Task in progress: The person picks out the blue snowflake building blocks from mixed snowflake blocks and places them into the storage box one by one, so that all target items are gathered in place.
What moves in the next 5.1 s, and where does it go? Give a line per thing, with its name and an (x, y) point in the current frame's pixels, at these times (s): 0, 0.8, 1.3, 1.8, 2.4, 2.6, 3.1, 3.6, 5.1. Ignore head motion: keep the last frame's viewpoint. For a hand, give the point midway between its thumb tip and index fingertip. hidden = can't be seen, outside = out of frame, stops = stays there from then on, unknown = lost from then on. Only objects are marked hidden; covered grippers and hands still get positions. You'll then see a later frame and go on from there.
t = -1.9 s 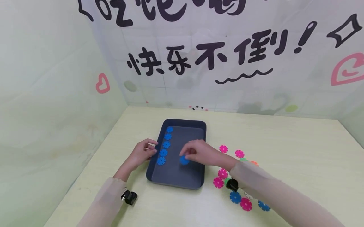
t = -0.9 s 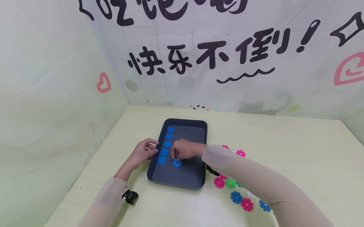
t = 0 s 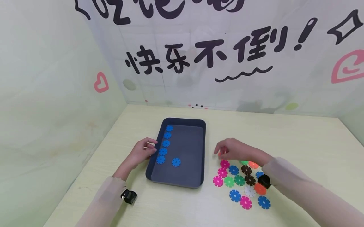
blue snowflake block: (234, 170) (234, 170) (233, 170) (234, 169) (233, 169) (229, 166) (198, 156) (180, 152) (178, 152)
right hand: (218, 158) (234, 172) (234, 172) (235, 171) (234, 168) (229, 164) (198, 154) (179, 149) (206, 155)

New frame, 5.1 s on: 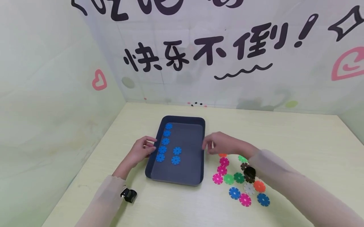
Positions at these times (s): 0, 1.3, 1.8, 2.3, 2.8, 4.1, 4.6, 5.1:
blue snowflake block: (234, 193) (234, 193) (228, 188) (196, 157) (180, 137) (180, 142) stops
right hand: (206, 153) (234, 196) (226, 188) (195, 156) (180, 134) (185, 134) (218, 147) (250, 166)

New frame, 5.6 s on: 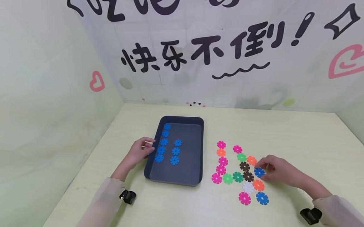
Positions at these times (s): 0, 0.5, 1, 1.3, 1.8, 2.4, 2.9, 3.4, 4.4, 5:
blue snowflake block: (259, 172) (260, 172) (260, 173) (250, 165) (208, 145) (174, 121) (176, 125) (179, 133) stops
right hand: (259, 175) (260, 175) (261, 173) (251, 165) (207, 144) (176, 117) (178, 121) (180, 129) (188, 122) (237, 164)

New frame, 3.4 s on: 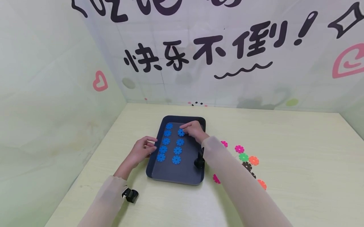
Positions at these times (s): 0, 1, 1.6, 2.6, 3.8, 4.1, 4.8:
blue snowflake block: (264, 198) (264, 198) (264, 198) (265, 198) (265, 197) (264, 198) (208, 159)
right hand: (182, 129) (190, 122) (239, 163) (266, 201) (267, 201) (265, 202) (208, 159)

